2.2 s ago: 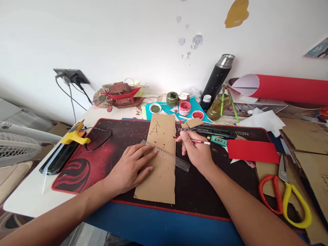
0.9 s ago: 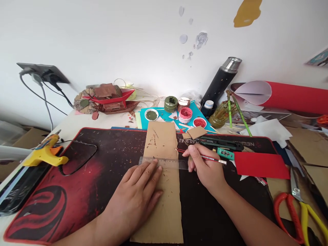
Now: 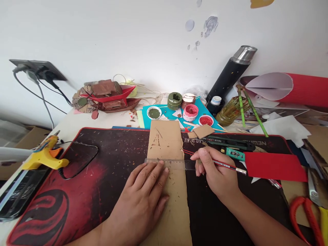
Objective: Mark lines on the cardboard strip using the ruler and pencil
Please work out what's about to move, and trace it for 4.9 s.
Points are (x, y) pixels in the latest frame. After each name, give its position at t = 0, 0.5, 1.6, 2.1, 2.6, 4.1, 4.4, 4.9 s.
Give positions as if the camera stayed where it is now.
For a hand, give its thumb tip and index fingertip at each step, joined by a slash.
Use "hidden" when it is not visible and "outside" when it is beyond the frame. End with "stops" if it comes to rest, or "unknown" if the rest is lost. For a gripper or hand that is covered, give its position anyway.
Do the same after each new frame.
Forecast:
right hand: (200, 148)/(191, 161) (200, 148)/(193, 161) (194, 149)/(188, 163) stops

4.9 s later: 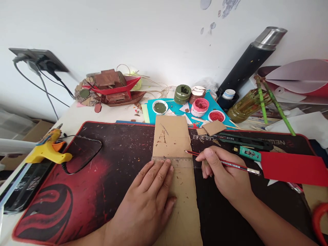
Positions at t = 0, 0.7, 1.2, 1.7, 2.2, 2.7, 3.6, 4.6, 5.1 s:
red pencil with eraser: (222, 162) (222, 161) (223, 162) (222, 161) (227, 163) (205, 163) (190, 158) stops
right hand: (204, 147)/(197, 162) (204, 148)/(196, 163) (205, 148)/(196, 162) (205, 148)/(197, 162) (208, 147)/(199, 162) (193, 152)/(183, 165) (179, 144)/(172, 163) stops

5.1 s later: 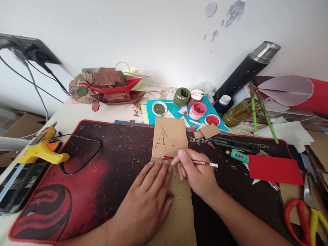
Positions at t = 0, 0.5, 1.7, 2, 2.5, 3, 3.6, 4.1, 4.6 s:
red pencil with eraser: (190, 161) (189, 161) (208, 158) (209, 158) (208, 157) (207, 157) stops
right hand: (179, 149)/(171, 165) (179, 150)/(171, 166) (199, 142)/(190, 161) (200, 143)/(192, 163) (198, 142)/(192, 163) (198, 143)/(190, 163) (195, 144)/(183, 155) (192, 148)/(185, 163) (191, 147)/(185, 163)

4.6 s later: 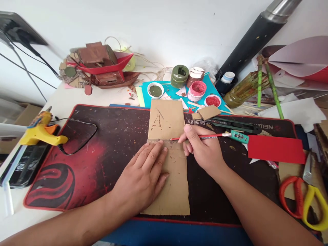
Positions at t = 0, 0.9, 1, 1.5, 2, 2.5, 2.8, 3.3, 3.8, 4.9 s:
red pencil with eraser: (200, 137) (201, 136) (201, 138) (189, 144) (188, 144) (193, 141) (193, 141) (197, 139) (201, 135) (200, 135)
right hand: (185, 124)/(180, 143) (185, 123)/(179, 140) (183, 125)/(177, 141) (172, 136)/(171, 149) (171, 136)/(169, 148) (177, 129)/(174, 144) (175, 131)/(173, 145) (180, 127)/(177, 143) (187, 121)/(182, 139) (185, 121)/(181, 139)

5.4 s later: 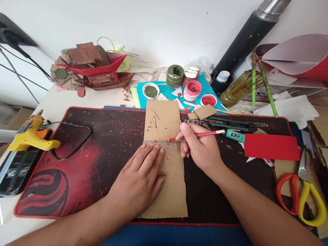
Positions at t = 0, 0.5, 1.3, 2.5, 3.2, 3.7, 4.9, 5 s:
red pencil with eraser: (196, 136) (196, 135) (196, 136) (196, 136) (196, 135) (196, 135) (207, 129) (205, 130)
right hand: (181, 122)/(178, 140) (180, 122)/(177, 140) (180, 121)/(178, 140) (181, 121)/(178, 139) (182, 120)/(179, 139) (181, 121)/(179, 140) (197, 111)/(190, 137) (196, 112)/(188, 136)

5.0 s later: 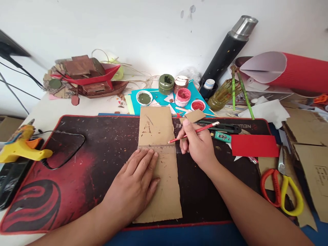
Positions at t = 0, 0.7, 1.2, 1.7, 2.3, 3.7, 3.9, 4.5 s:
red pencil with eraser: (194, 133) (200, 141) (199, 142) stops
right hand: (184, 117)/(179, 139) (188, 130)/(179, 143) (185, 130)/(178, 146) stops

